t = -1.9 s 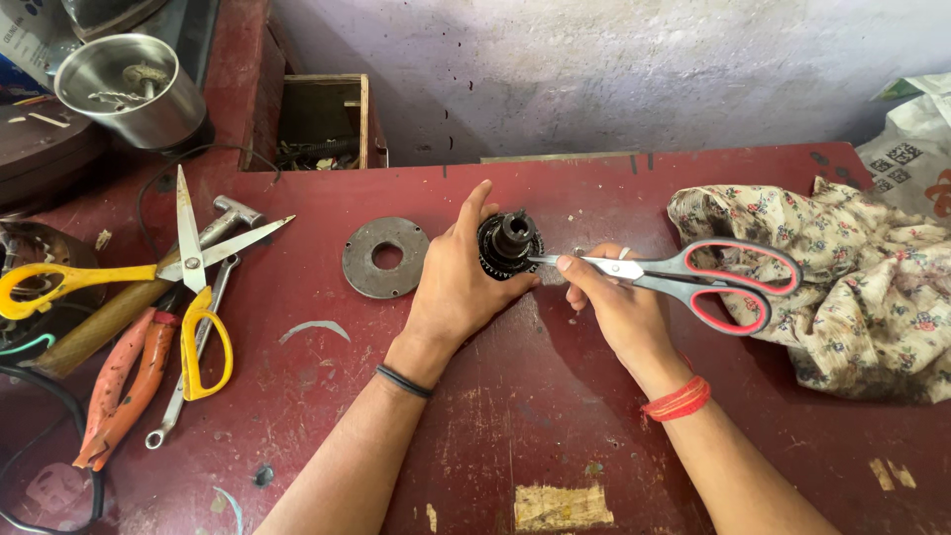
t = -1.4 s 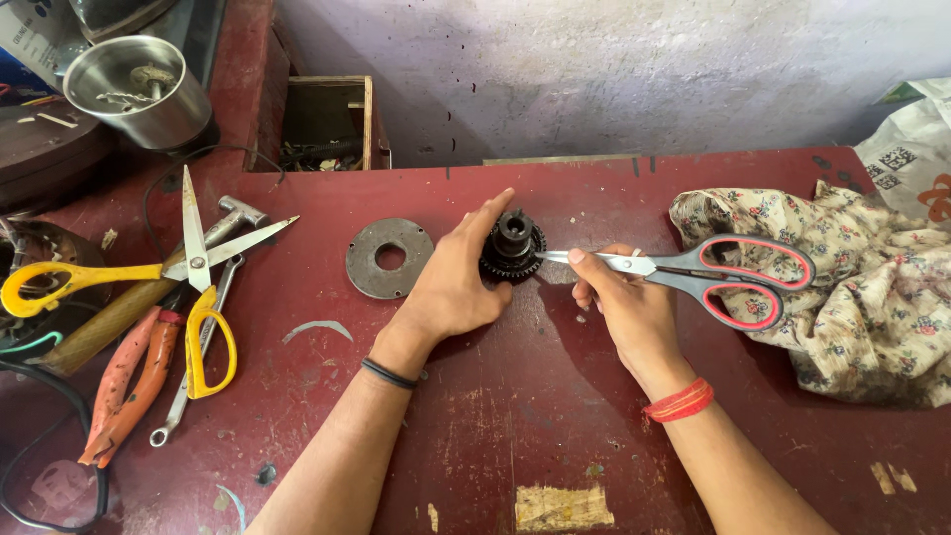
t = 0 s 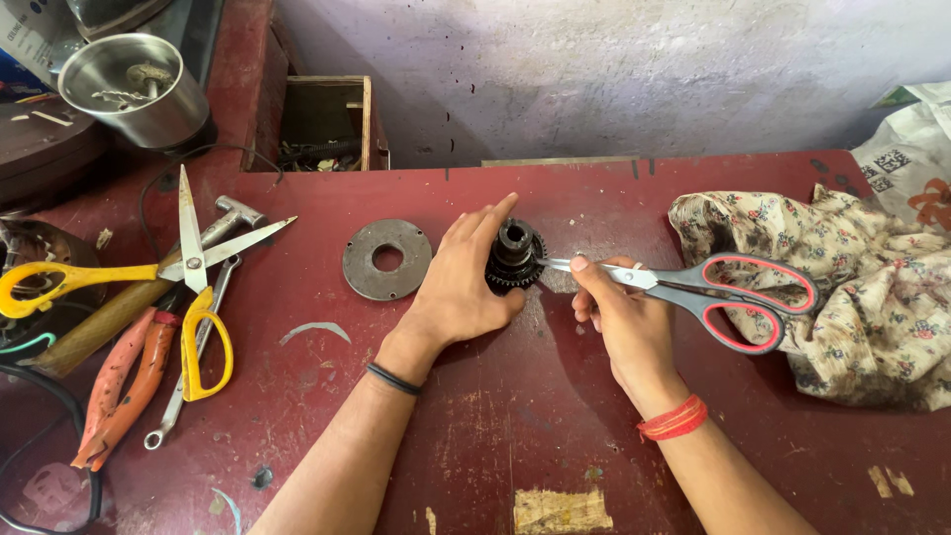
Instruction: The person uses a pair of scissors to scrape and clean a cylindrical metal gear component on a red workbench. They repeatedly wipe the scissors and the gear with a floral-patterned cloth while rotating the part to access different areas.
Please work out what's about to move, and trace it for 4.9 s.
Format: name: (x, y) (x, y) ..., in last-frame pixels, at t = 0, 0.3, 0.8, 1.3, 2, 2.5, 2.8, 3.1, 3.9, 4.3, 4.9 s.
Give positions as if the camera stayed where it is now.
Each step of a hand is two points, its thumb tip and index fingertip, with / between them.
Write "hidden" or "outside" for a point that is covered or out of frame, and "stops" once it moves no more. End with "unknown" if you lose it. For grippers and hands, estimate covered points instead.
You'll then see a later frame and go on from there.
left hand: (517, 290)/(511, 188) (525, 292)/(501, 187) (511, 296)/(508, 187) (509, 293)/(506, 184) (525, 304)/(501, 186) (531, 306)/(503, 188) (532, 303)/(502, 188) (531, 304)/(507, 190) (532, 298)/(512, 192) (526, 295)/(531, 186) (527, 280)/(509, 178)

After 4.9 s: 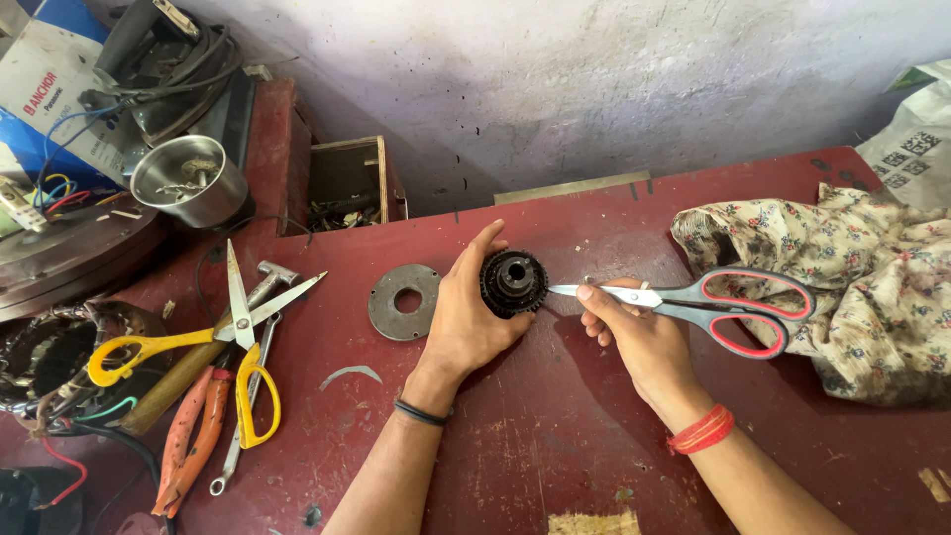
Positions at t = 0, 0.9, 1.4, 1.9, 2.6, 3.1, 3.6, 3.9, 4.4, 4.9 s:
red and grey handled scissors: (684, 303) (678, 312) (700, 307) (704, 295) (724, 264) (928, 211) (906, 235) (772, 264) (792, 313) (721, 291)
floral-patterned cloth: (837, 287) (837, 287) (837, 287) (837, 287) (838, 295) (747, 337) (716, 328) (692, 354) (657, 373) (656, 382)
left hand: (529, 312)/(498, 220) (539, 303)/(486, 211) (546, 310)/(477, 214) (547, 312)/(479, 215) (538, 307)/(466, 218) (537, 304)/(464, 216) (521, 300)/(463, 216) (527, 297)/(455, 216) (527, 283)/(501, 257) (581, 333)/(579, 316)
right hand: (590, 296)/(589, 298) (579, 303)/(580, 306) (605, 288)/(602, 297) (617, 281)/(610, 289) (713, 290)/(740, 301) (843, 252)/(858, 284) (805, 229)/(811, 260) (669, 310)/(683, 321) (677, 273)/(669, 285) (623, 303)/(627, 318)

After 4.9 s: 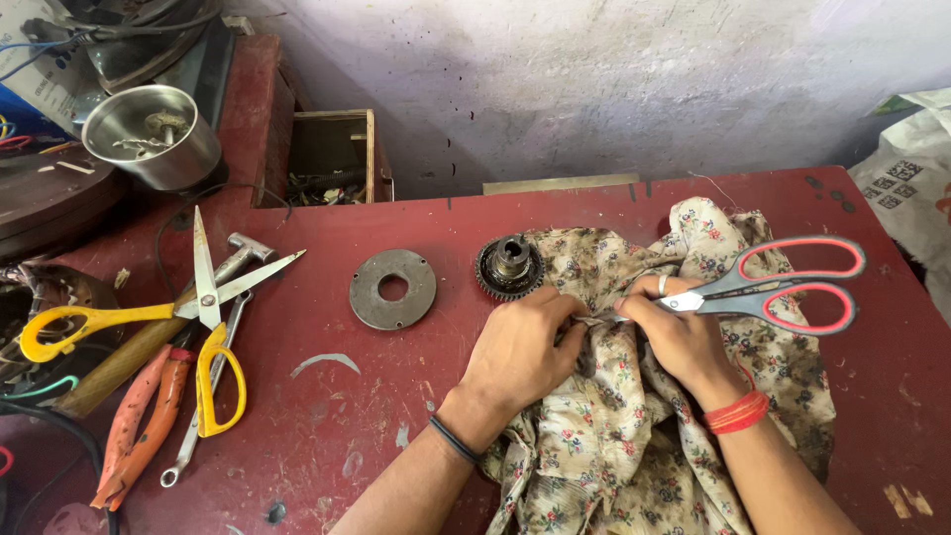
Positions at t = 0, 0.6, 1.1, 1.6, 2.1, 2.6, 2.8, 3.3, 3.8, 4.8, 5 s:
red and grey handled scissors: (724, 297) (717, 297) (799, 301) (730, 299) (722, 279) (676, 264) (673, 261) (670, 264) (670, 269) (676, 257) (675, 258)
floral-patterned cloth: (654, 383) (647, 392) (652, 403) (644, 401) stops
left hand: (582, 329)/(581, 312) (580, 330)/(567, 294) (599, 377)/(594, 363) (514, 280)/(482, 218) (544, 310)/(499, 217) (539, 305)/(495, 211) (542, 305)/(497, 216) (548, 303)/(491, 215) (535, 301)/(495, 215) (546, 302)/(495, 219) (551, 300)/(494, 223)
right hand: (623, 302)/(626, 318) (622, 315)/(622, 327) (703, 267)/(701, 273) (626, 290)/(620, 301) (613, 267)/(606, 255) (577, 270)/(572, 255) (577, 267)/(570, 251) (576, 270)/(572, 253) (580, 271)/(572, 257) (586, 272)/(575, 263) (588, 271)/(576, 265)

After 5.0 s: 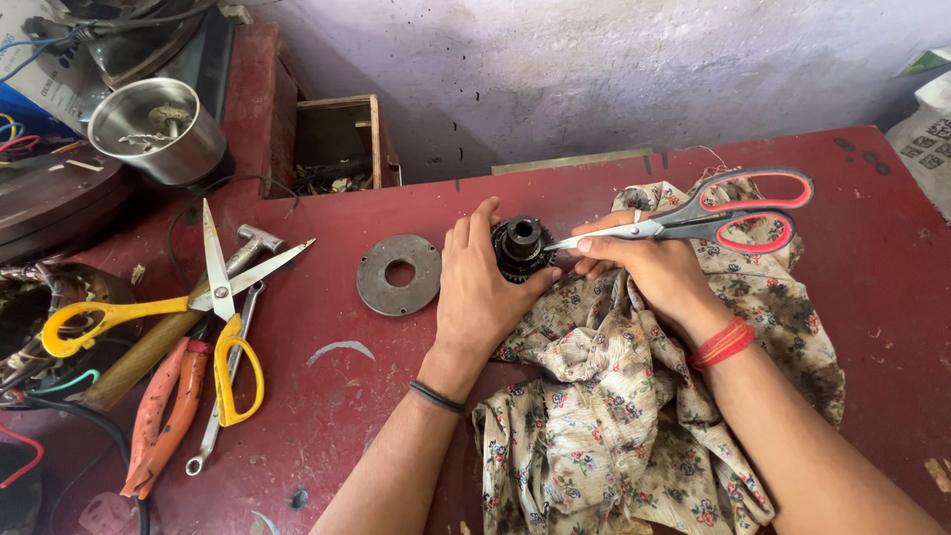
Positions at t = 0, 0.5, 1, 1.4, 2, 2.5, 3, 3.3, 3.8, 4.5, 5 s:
red and grey handled scissors: (681, 224) (679, 223) (680, 226) (674, 228) (680, 232) (678, 229) (679, 232) (685, 227) (681, 231) (767, 184) (730, 188)
left hand: (553, 275)/(491, 197) (548, 281)/(499, 196) (540, 286)/(509, 191) (540, 284)/(507, 192) (529, 289)/(507, 185) (536, 293)/(502, 183) (531, 291)/(507, 183) (538, 290)/(497, 185) (543, 288)/(498, 187) (542, 280)/(486, 181) (620, 326)/(613, 265)
right hand: (590, 243)/(579, 239) (589, 247)/(579, 244) (588, 242)/(576, 231) (583, 259)/(574, 253) (585, 254)/(574, 249) (588, 248)/(577, 244) (587, 247)/(575, 242) (593, 241)/(579, 238) (586, 255)/(577, 248) (660, 200)/(649, 193) (663, 252)/(655, 253)

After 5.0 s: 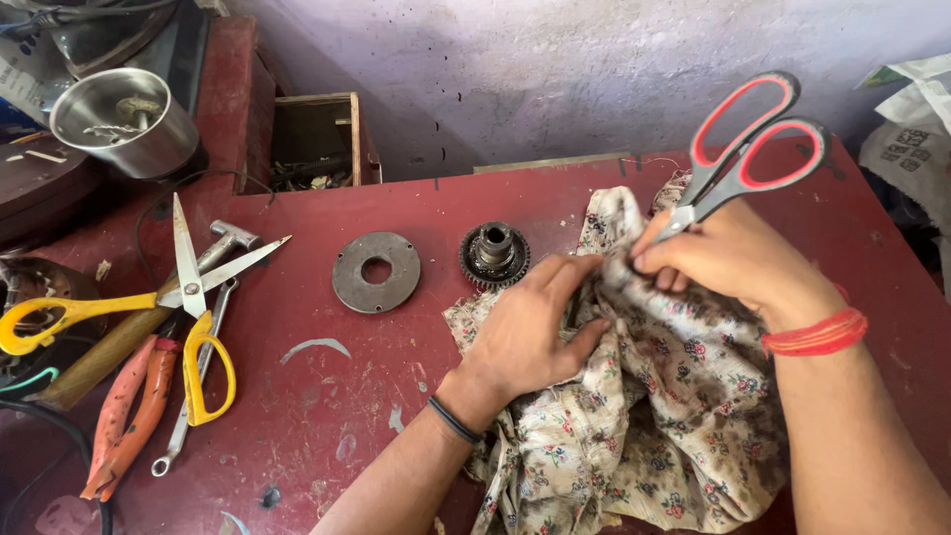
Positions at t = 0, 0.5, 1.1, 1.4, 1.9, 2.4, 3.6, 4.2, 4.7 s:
red and grey handled scissors: (707, 193) (718, 204) (673, 239) (645, 263) (687, 216) (661, 232) (656, 219) (648, 206) (641, 187)
floral-patterned cloth: (639, 372) (635, 377) (616, 374) stops
left hand: (601, 327)/(595, 267) (604, 330)/(590, 322) (489, 260)/(466, 210) (534, 299)/(472, 184) (525, 285)/(469, 180) (498, 282)/(473, 168) (521, 293)/(464, 168) (507, 290)/(476, 169) (518, 291)/(479, 168)
right hand: (643, 254)/(635, 256) (651, 283)/(634, 281) (571, 234)/(567, 218) (557, 247)/(555, 233) (620, 206)/(598, 210) (569, 246)/(560, 242) (557, 256)/(564, 255) (553, 249)/(562, 224) (555, 244)/(557, 231)

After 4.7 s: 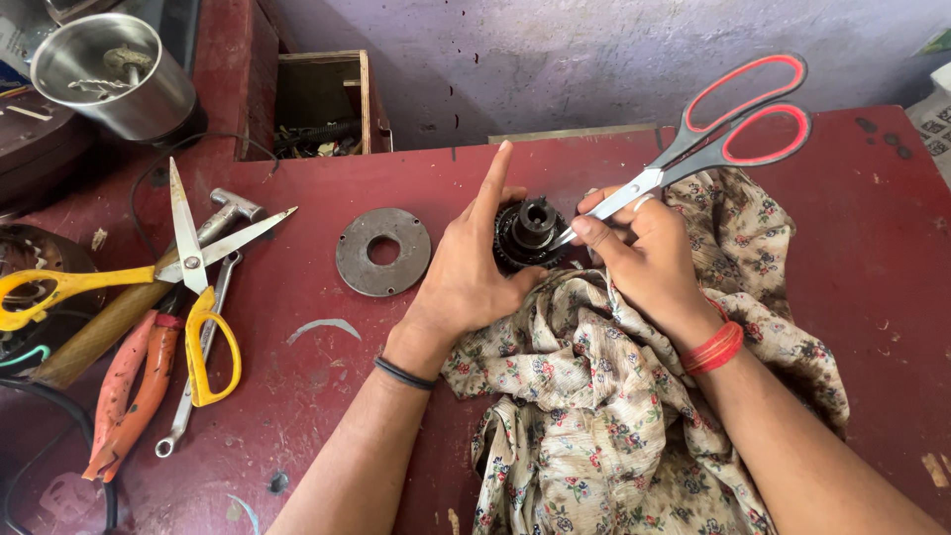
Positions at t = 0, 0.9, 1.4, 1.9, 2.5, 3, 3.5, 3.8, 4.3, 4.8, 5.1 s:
red and grey handled scissors: (681, 163) (674, 158) (670, 152) (669, 160) (671, 162) (672, 165) (671, 164) (669, 164) (666, 166) (788, 113) (721, 143)
left hand: (540, 275)/(502, 138) (545, 273)/(496, 146) (556, 275)/(505, 151) (539, 276)/(508, 148) (540, 274)/(506, 150) (543, 273)/(506, 153) (546, 273)/(500, 164) (537, 271)/(507, 153) (541, 275)/(505, 156) (549, 271)/(488, 157) (570, 284)/(569, 246)
right hand: (580, 224)/(583, 210) (578, 224)/(584, 209) (578, 224)/(582, 209) (574, 229)/(581, 215) (575, 226)/(580, 219) (572, 227)/(579, 220) (573, 225)/(578, 222) (571, 227)/(578, 222) (570, 227)/(574, 225) (669, 170)/(671, 167) (669, 226)/(680, 222)

